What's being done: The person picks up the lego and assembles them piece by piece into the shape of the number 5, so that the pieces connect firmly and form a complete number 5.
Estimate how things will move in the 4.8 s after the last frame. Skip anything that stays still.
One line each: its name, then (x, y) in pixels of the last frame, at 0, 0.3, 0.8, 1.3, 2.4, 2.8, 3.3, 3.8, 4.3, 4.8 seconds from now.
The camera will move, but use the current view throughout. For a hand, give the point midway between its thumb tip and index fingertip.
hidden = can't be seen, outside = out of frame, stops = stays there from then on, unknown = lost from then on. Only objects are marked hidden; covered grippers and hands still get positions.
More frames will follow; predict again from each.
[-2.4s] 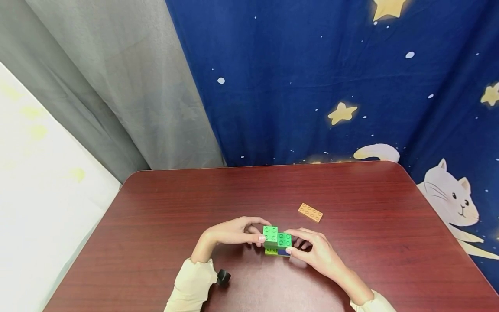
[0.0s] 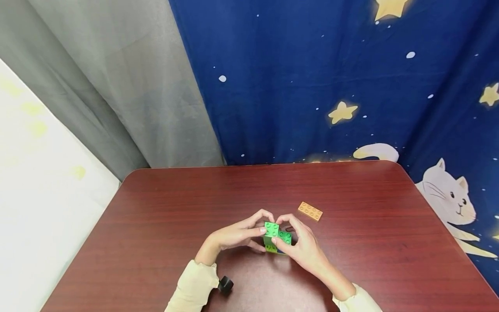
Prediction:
right hand: (270, 232) (270, 232) (270, 233) (270, 233) (270, 233) (270, 233) (270, 233) (270, 234) (281, 223) (307, 214)

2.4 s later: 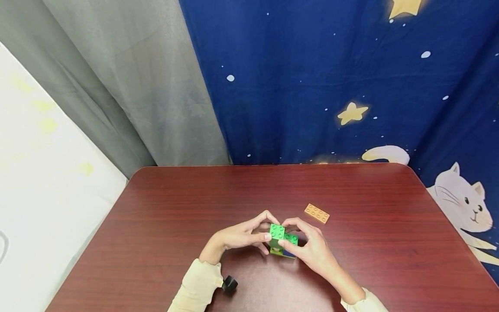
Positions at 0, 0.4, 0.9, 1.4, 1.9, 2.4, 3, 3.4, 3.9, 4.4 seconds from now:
right hand: (276, 236) (276, 236) (276, 236) (277, 236) (287, 226) (314, 216) (320, 220) (321, 219) (318, 216) (315, 214)

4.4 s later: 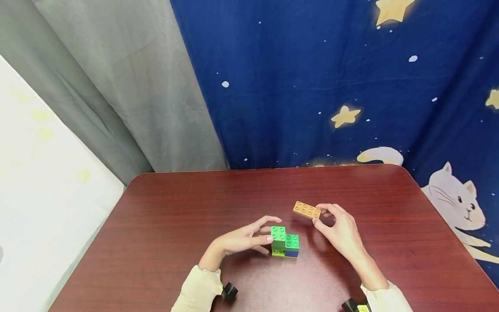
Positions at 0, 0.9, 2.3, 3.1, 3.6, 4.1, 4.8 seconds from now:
flat orange lego plate: (307, 211) (292, 218) (284, 231) stops
left hand: (273, 232) (269, 215) (274, 225) stops
right hand: (311, 215) (298, 221) (288, 233) stops

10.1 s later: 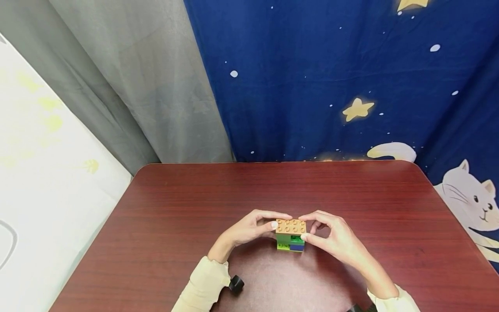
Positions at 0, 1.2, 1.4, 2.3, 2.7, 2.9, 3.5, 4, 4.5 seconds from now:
left hand: (281, 224) (282, 221) (283, 221) (283, 221) (284, 221) (284, 221) (259, 208) (269, 238) (273, 239)
right hand: (296, 230) (296, 230) (296, 230) (297, 230) (298, 231) (297, 231) (304, 223) (302, 241) (301, 240)

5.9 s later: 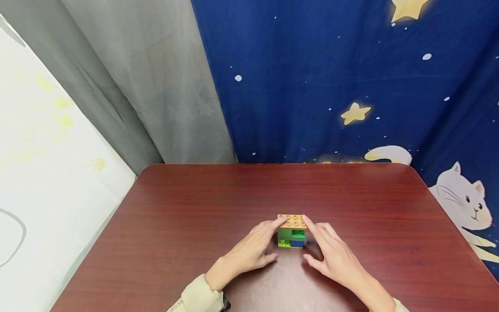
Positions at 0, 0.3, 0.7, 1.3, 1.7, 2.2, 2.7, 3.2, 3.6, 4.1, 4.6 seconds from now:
small green square brick: (285, 231) (285, 229) (285, 226) (284, 216) (283, 210) (284, 204) (285, 204) (285, 206) stops
green, blue and lime brick stack: (292, 240) (291, 239) (291, 237) (291, 231) (290, 227) (290, 223) (291, 224) (292, 226) stops
flat orange lego plate: (292, 221) (292, 219) (292, 215) (291, 204) (289, 199) (290, 194) (290, 195) (290, 198) (290, 200) stops
left hand: (278, 239) (278, 235) (276, 228) (275, 220) (276, 217) (276, 213) (278, 213) (278, 216) stops
right hand: (300, 238) (302, 236) (300, 234) (297, 226) (296, 221) (296, 216) (296, 216) (296, 218) (296, 219) stops

